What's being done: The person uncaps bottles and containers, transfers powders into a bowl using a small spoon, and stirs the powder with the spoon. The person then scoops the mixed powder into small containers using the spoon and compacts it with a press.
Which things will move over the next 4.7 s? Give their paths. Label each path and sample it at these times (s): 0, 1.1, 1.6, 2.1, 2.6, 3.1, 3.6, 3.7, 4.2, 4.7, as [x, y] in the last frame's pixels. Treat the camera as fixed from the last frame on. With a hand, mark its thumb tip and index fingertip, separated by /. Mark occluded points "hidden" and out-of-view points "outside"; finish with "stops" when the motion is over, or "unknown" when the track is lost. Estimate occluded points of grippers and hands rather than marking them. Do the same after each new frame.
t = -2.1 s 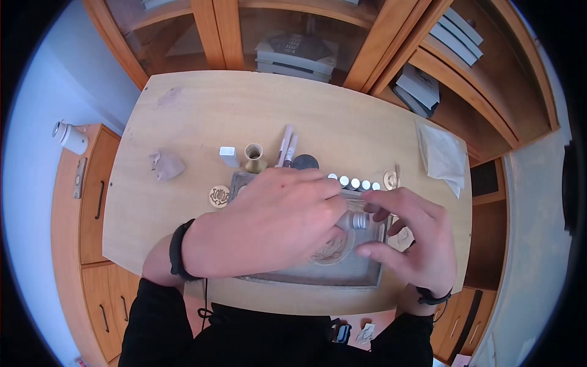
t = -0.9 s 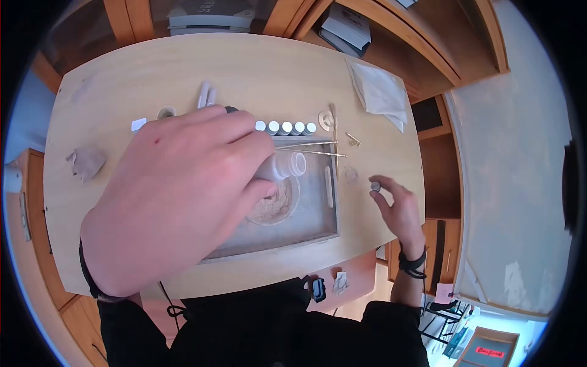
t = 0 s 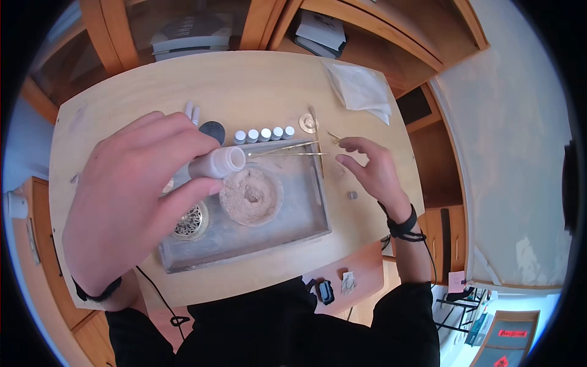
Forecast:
small frosted powder bottle: [213, 164] [188, 149] [205, 152] [208, 148] [207, 148] [208, 150] [205, 149] [202, 145] [204, 149] [216, 165]
long thin gold spoon: [295, 154] [294, 145] [324, 105] [319, 100] [308, 101] [301, 102] [306, 101] [307, 100] [290, 130] [284, 156]
left hand: [199, 189]/[198, 154] [176, 176]/[173, 141] [189, 172]/[192, 141] [191, 167]/[197, 138] [198, 163]/[203, 135] [195, 168]/[202, 140] [195, 168]/[204, 138] [194, 165]/[200, 135] [197, 166]/[204, 142] [204, 185]/[213, 155]
right hand: [340, 159]/[344, 145] [332, 140]/[334, 136] [330, 91]/[324, 98] [389, 63]/[354, 71] [368, 68]/[341, 79] [359, 72]/[329, 82] [349, 73]/[328, 85] [355, 72]/[332, 82] [311, 132]/[310, 119] [305, 160]/[305, 150]

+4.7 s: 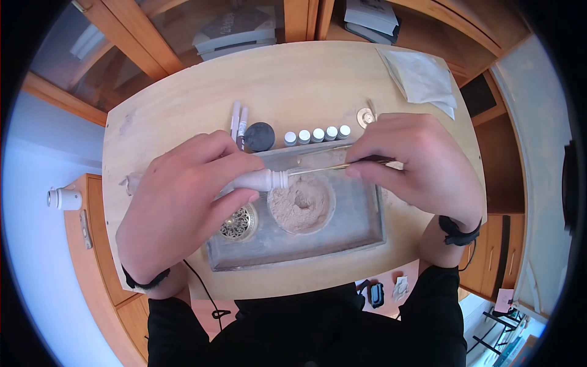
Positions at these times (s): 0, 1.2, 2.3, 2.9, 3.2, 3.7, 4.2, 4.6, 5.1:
small frosted powder bottle: [255, 181] [255, 189] [254, 184] [259, 192] [260, 190] [259, 191] [265, 191] [264, 191] [258, 189]
long thin gold spoon: [332, 168] [338, 181] [327, 179] [328, 187] [327, 181] [342, 185] [326, 183] [330, 184] [346, 182]
left hand: [243, 200]/[251, 170] [250, 204]/[254, 183] [245, 200]/[250, 177] [253, 210]/[253, 180] [251, 210]/[251, 180] [249, 210]/[250, 182] [247, 209]/[256, 182] [248, 206]/[254, 178] [244, 206]/[251, 178]
right hand: [357, 173]/[357, 162] [369, 176]/[374, 170] [359, 174]/[365, 170] [353, 189]/[358, 174] [352, 178]/[352, 171] [368, 182]/[369, 176] [342, 187]/[347, 182] [346, 186]/[353, 181] [371, 181]/[379, 173]

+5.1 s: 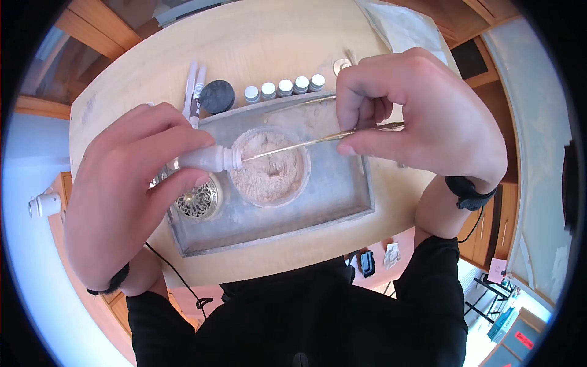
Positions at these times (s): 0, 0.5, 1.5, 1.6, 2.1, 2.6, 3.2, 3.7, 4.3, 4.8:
long thin gold spoon: [321, 139] [286, 149] [324, 138] [324, 137] [308, 131] [320, 137] [302, 136] [319, 139] [273, 143] [319, 132]
left hand: [192, 182]/[195, 145] [206, 187]/[204, 146] [197, 190]/[195, 150] [196, 188]/[193, 148] [192, 186]/[193, 146] [194, 188]/[193, 147] [195, 186]/[197, 146] [196, 186]/[195, 145] [201, 186]/[197, 145] [196, 182]/[191, 143]
right hand: [355, 137]/[367, 125] [308, 143]/[319, 133] [352, 145]/[367, 126] [352, 144]/[368, 125] [333, 131]/[344, 118] [342, 143]/[346, 128] [323, 132]/[327, 119] [347, 132]/[355, 126] [298, 140]/[300, 124] [346, 130]/[347, 119]

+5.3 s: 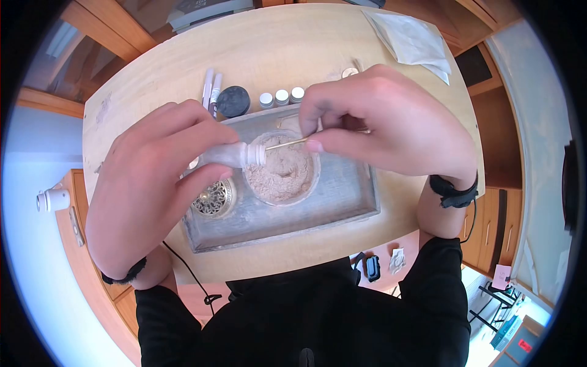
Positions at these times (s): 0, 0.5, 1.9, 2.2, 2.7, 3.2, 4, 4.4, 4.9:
small frosted powder bottle: [229, 155] [224, 156] [242, 154] [241, 154] [240, 155] [234, 153] [236, 156] [241, 154] [229, 152]
long thin gold spoon: [299, 141] [320, 133] [302, 137] [312, 138] [311, 137] [325, 132] [325, 133] [288, 137] [312, 127]
left hand: [224, 179]/[220, 141] [221, 179]/[215, 143] [228, 175]/[235, 140] [228, 175]/[236, 139] [232, 178]/[231, 143] [228, 175]/[229, 142] [222, 175]/[229, 142] [228, 174]/[235, 141] [225, 172]/[228, 140]
right hand: [324, 139]/[322, 128] [343, 135]/[344, 123] [323, 132]/[320, 124] [339, 133]/[335, 125] [336, 135]/[334, 124] [351, 127]/[347, 119] [344, 131]/[347, 121] [309, 135]/[313, 123] [338, 119]/[341, 112]

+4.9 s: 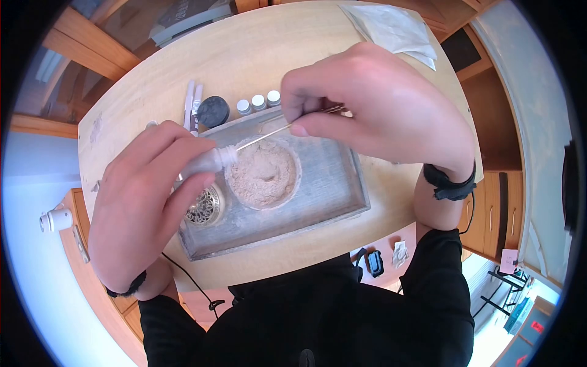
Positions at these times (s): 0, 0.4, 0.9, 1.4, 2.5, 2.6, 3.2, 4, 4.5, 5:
small frosted powder bottle: [205, 161] [212, 164] [210, 155] [212, 159] [206, 149] [209, 151] [217, 160] [217, 168] [218, 167] [229, 169]
long thin gold spoon: [283, 128] [276, 135] [270, 129] [299, 127] [266, 123] [269, 127] [303, 126] [317, 129] stops
left hand: [203, 182]/[202, 151] [200, 184]/[205, 150] [201, 174]/[202, 142] [202, 182]/[203, 148] [200, 174]/[199, 139] [199, 174]/[201, 139] [202, 183]/[207, 148] [202, 189]/[209, 155] [202, 186]/[212, 155] [211, 185]/[225, 163]
right hand: [309, 117]/[310, 110] [297, 126]/[297, 115] [289, 116]/[293, 107] [318, 118]/[324, 109] [289, 119]/[285, 110] [289, 121]/[286, 114] [321, 122]/[320, 115] [338, 124]/[334, 117] [331, 122]/[328, 115] [334, 120]/[334, 112]

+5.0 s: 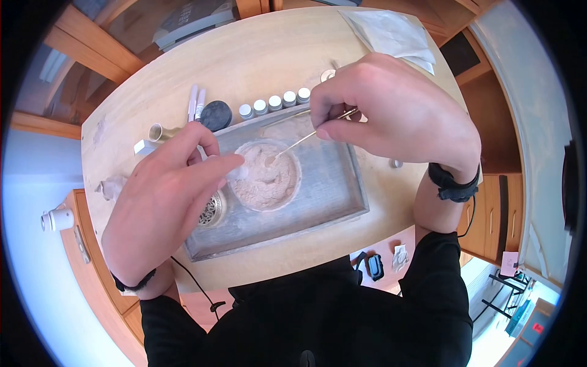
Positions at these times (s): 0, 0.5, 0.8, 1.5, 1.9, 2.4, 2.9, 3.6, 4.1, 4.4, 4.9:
small frosted powder bottle: [231, 172] [233, 174] [230, 170] [224, 164] [226, 165] [212, 157] [230, 171] [211, 149] [222, 151] [223, 150] [226, 160]
long thin gold spoon: [312, 134] [309, 132] [310, 137] [302, 157] [298, 159] [313, 123] [293, 138] [316, 105] [296, 121] [278, 128] [301, 133]
left hand: [214, 186]/[228, 166] [214, 185]/[232, 170] [213, 184]/[238, 167] [241, 177]/[218, 161] [242, 173]/[219, 161] [209, 173]/[197, 153] [214, 187]/[217, 166] [192, 170]/[208, 136] [205, 177]/[214, 141] [206, 175]/[217, 134] [210, 180]/[219, 147]
right hand: [331, 125]/[332, 117] [328, 124]/[329, 116] [329, 128]/[329, 121] [323, 147]/[317, 138] [314, 155]/[309, 147] [332, 124]/[331, 114] [314, 126]/[309, 119] [340, 99]/[338, 90] [318, 119]/[315, 110] [301, 121]/[298, 114] [321, 126]/[320, 119]

